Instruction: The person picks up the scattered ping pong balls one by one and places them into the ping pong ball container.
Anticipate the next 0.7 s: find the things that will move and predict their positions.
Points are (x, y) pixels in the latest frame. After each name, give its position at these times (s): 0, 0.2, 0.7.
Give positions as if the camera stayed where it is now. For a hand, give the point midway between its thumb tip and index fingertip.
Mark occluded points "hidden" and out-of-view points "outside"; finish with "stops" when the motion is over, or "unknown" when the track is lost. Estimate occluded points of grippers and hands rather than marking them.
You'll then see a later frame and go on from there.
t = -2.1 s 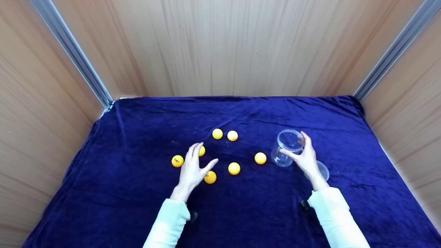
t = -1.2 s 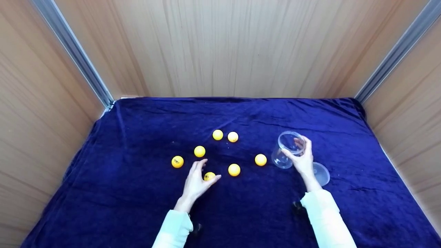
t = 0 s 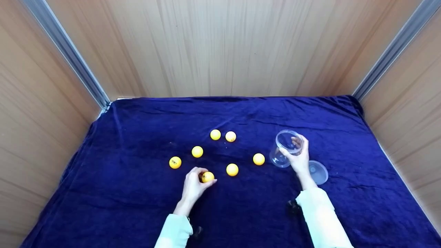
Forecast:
orange ping pong ball: (207, 178) (209, 175) (218, 165)
left hand: (210, 177) (211, 174) (219, 163)

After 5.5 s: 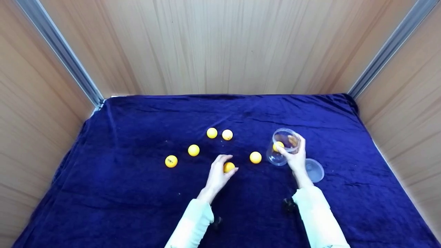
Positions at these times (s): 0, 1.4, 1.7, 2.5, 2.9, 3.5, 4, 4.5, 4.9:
orange ping pong ball: (229, 167) (235, 163) (241, 159) (263, 146) (271, 141) (284, 134) (282, 157) stops
left hand: (232, 163) (235, 162) (241, 158) (263, 146) (270, 139) (283, 133) (278, 131) (268, 135) (260, 141)

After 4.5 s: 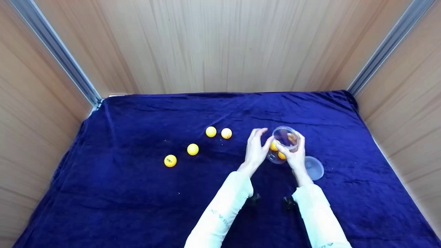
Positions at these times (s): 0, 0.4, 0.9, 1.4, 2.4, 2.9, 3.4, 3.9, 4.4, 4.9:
orange ping pong ball: (254, 155) (254, 155) (254, 155) (255, 156) (255, 153) (259, 147) (266, 138) (276, 134) (285, 144) (285, 144)
left hand: (267, 133) (260, 139) (256, 148) (255, 153) (255, 153) (258, 147) (265, 139) (275, 135) (279, 132) (274, 132)

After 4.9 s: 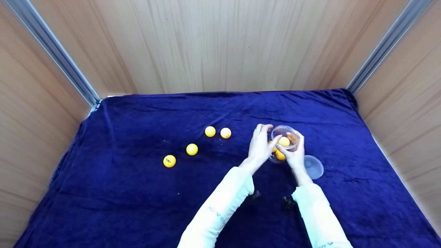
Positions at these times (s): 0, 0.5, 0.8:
left hand: (273, 131) (259, 132) (249, 134)

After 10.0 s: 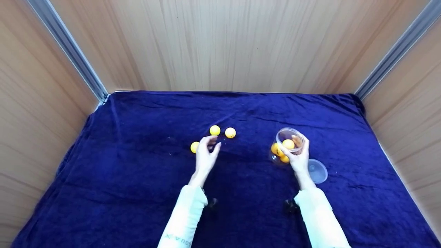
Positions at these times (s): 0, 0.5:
left hand: (216, 140) (197, 143)

